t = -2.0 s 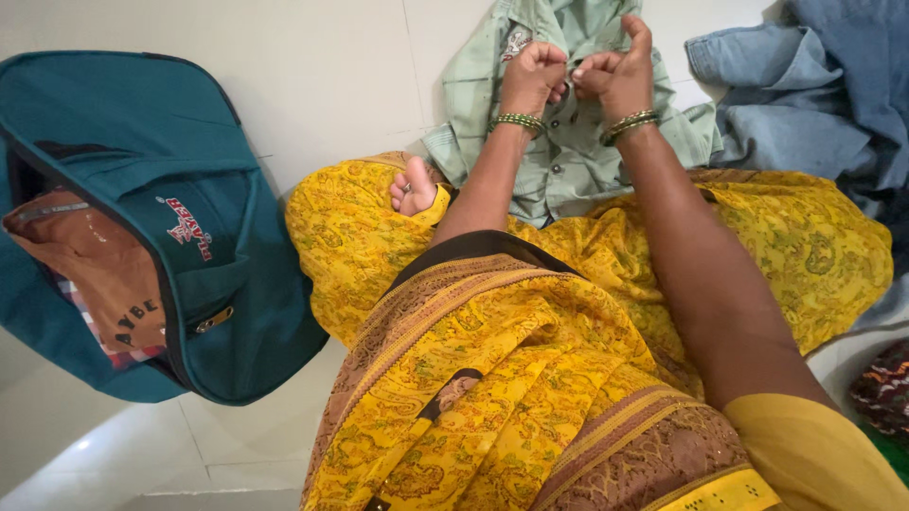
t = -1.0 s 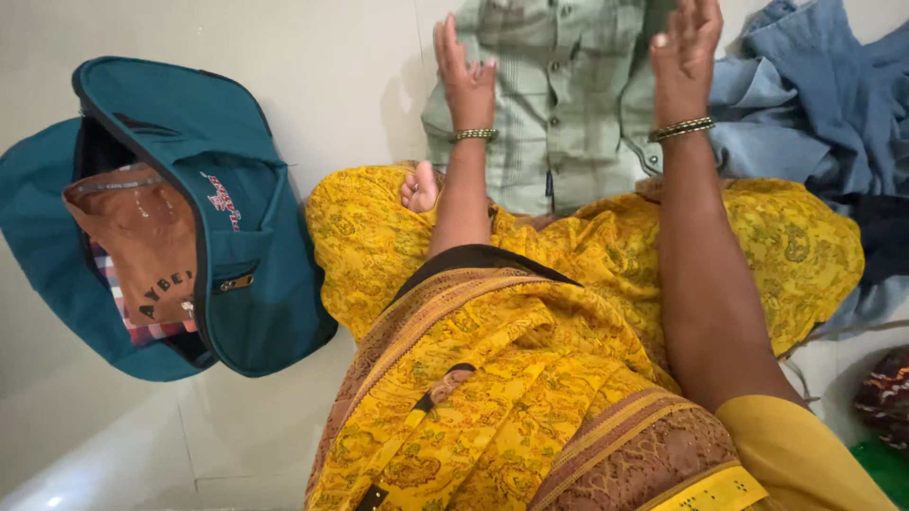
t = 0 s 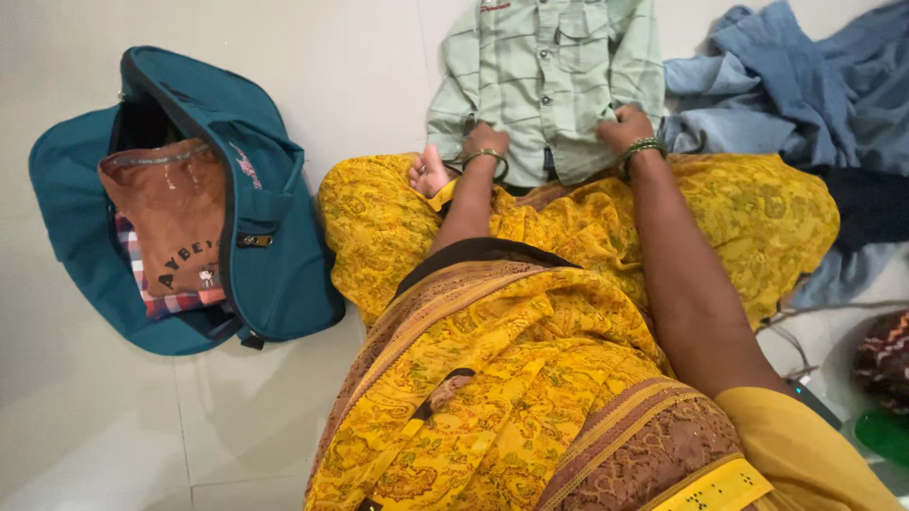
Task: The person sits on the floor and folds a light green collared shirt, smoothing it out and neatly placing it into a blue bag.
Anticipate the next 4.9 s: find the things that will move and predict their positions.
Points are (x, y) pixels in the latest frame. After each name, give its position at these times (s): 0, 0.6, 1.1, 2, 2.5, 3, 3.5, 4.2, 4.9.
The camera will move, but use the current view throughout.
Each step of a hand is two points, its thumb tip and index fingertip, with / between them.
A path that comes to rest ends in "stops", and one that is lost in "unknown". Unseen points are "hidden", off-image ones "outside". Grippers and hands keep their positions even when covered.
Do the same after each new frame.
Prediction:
light green checked shirt: (550, 78) (571, 84) (580, 77) (614, 81) (584, 95) (559, 72) (554, 73) (532, 75) (513, 83)
left hand: (500, 135)/(490, 133) (530, 151)/(518, 126) (545, 149)/(536, 114) (396, 40)/(403, 34) outside (441, 29)/(422, 14) (443, 116)/(420, 125) (420, 84)/(412, 81) (393, 74)/(383, 69)
right hand: (598, 128)/(609, 123) (628, 130)/(647, 105) (571, 155)/(571, 136) (776, 41)/(777, 36) (769, 24)/(775, 18) (679, 16)/(689, 10) (578, 189)/(582, 164) (599, 131)/(600, 117) (651, 127)/(647, 115)

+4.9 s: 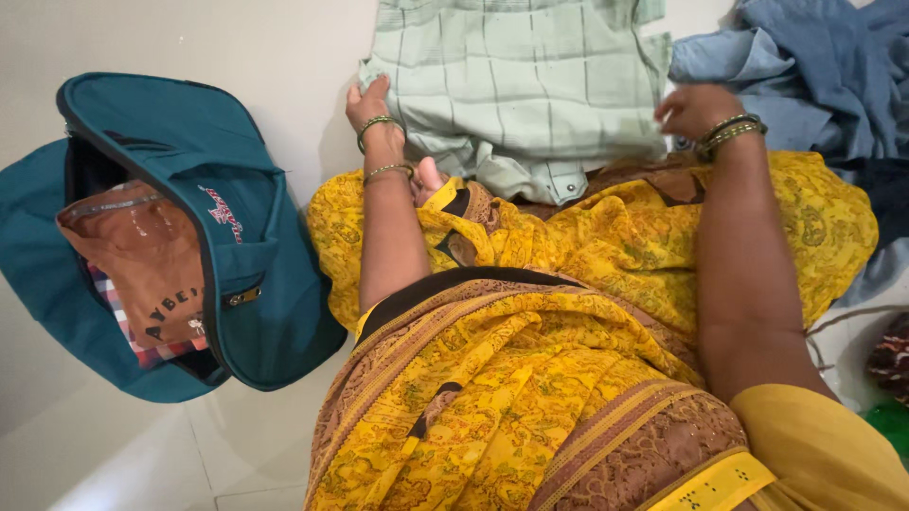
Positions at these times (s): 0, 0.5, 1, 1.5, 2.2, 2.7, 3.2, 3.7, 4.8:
light green checked shirt: (514, 78) (513, 84) (511, 85) (521, 84) (520, 82) (504, 63) (510, 82) (503, 76) (587, 30)
left hand: (384, 76)/(373, 71) (362, 70)/(371, 80) (363, 72)/(373, 90) (363, 77)/(372, 93) (400, 87)/(363, 125) (380, 98)/(376, 99) (434, 87)/(427, 89) (520, 122)/(516, 122) (303, 26)/(275, 0)
right hand: (668, 119)/(664, 106) (654, 76)/(662, 70) (646, 80)/(658, 71) (687, 36)/(709, 13) (643, 112)/(641, 105) (689, 62)/(681, 56) (669, 65)/(666, 58) (673, 56)/(670, 50) unknown

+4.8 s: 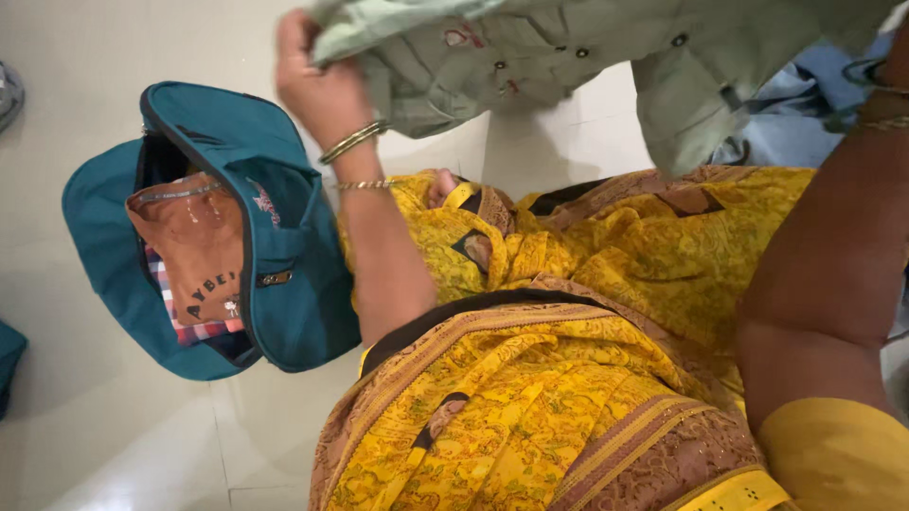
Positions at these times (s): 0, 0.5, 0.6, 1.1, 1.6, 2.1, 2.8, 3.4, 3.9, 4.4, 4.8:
light green checked shirt: (596, 43) (519, 12) (472, 27) (556, 33) (540, 52) (545, 59) (548, 56) (557, 74) (554, 78) (549, 64) (558, 57)
left hand: (342, 39)/(320, 17) (346, 19)/outside (349, 27)/(349, 2) (416, 118)/(421, 93) (453, 116)/(440, 85) (451, 78)/(442, 54) (453, 97)/(431, 74) (446, 74)/(428, 87) (442, 69)/(435, 63) (461, 81)/(443, 45) (467, 91)/(440, 65)

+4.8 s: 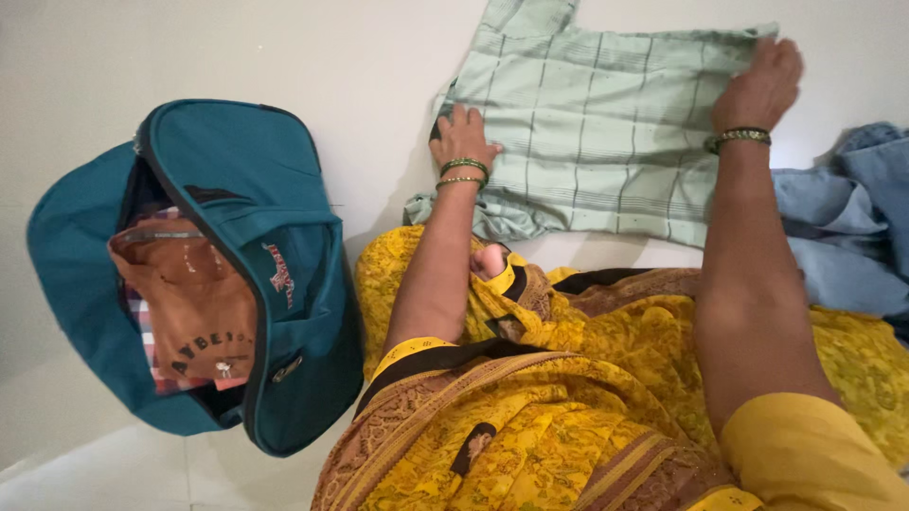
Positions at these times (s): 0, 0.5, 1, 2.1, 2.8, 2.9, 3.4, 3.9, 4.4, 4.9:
light green checked shirt: (596, 128) (595, 127) (585, 141) (585, 141) (582, 156) (586, 158) (596, 158) stops
left hand: (499, 149)/(475, 113) (501, 154)/(470, 110) (506, 155)/(473, 112) (499, 150)/(487, 114) (570, 258)/(592, 232) (569, 269)/(597, 246) (572, 278)/(602, 253) (541, 180)/(531, 119) (544, 195)/(525, 115) (553, 192)/(529, 113)
right hand: (746, 79)/(764, 46) (734, 92)/(756, 80) (648, 114)/(651, 91) (646, 232)/(638, 221) (695, 147)/(703, 130) (691, 127)/(699, 107) (737, 82)/(744, 86) (659, 172)/(693, 141) (639, 161)/(668, 125) (627, 115)/(646, 84)

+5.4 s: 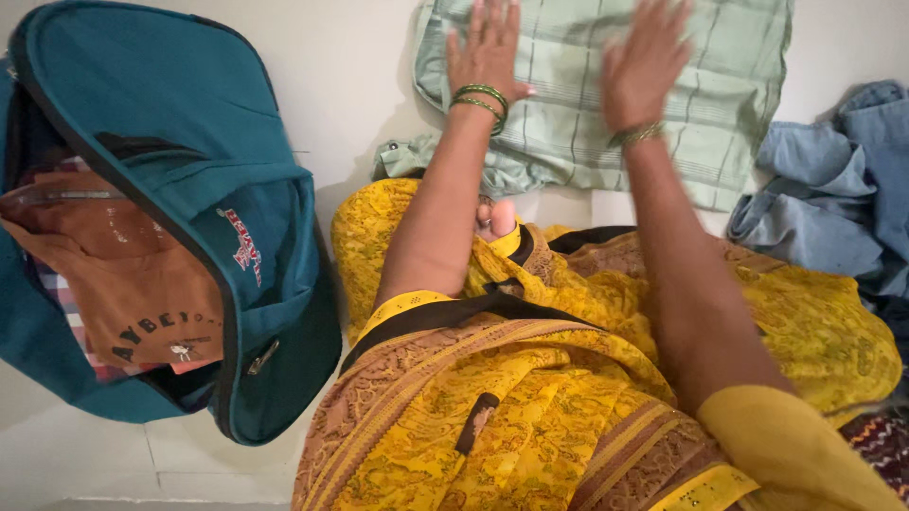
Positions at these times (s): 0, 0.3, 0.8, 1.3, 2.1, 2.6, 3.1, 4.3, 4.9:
light green checked shirt: (589, 85) (589, 85) (589, 85) (602, 72) (602, 75) (598, 77) (604, 80) (604, 80) (581, 70)
left hand: (529, 94)/outside (517, 107)/(487, 4) unknown
right hand: (615, 40)/outside (695, 107)/(740, 79) (635, 69)/(669, 25) (453, 166)/(434, 150) (572, 296)/(558, 291) (584, 168)/(577, 143) (552, 182)/(539, 165) (611, 116)/(664, 75) (672, 130)/(720, 113)

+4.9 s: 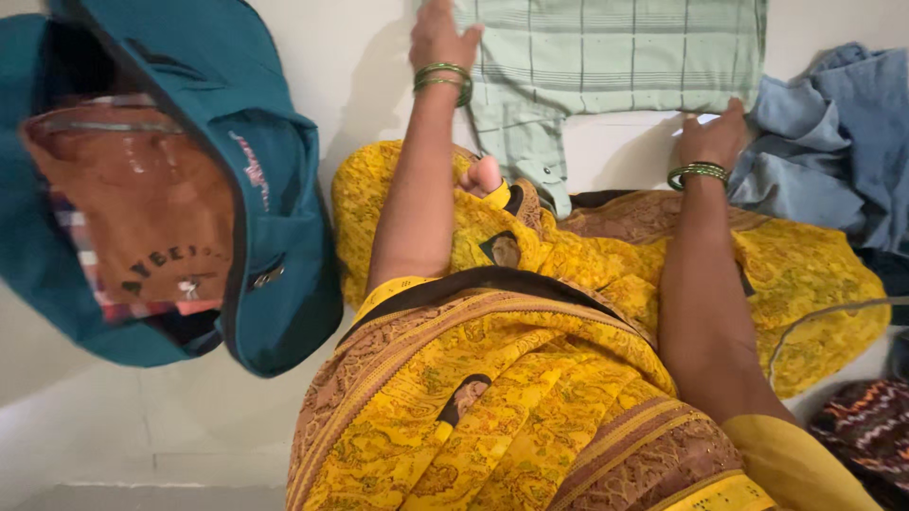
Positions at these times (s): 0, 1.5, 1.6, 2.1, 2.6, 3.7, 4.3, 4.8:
light green checked shirt: (596, 57) (588, 45) (589, 49) (590, 54) (601, 52) (587, 72) (590, 71) (577, 56)
left hand: (480, 26)/(445, 3) (478, 97)/(467, 104) (477, 95)/(465, 104) (470, 99)/(450, 62) (460, 46)/(463, 32) (477, 37)/(451, 15) (465, 43)/(456, 32) (483, 40)/(476, 39)
right hand: (690, 117)/(738, 99) (727, 110)/(766, 110) (718, 114)/(757, 110) (722, 135)/(727, 120) (747, 109)/(743, 109) (541, 136)/(544, 133) (549, 118)/(542, 116) (663, 30)/(656, 23)

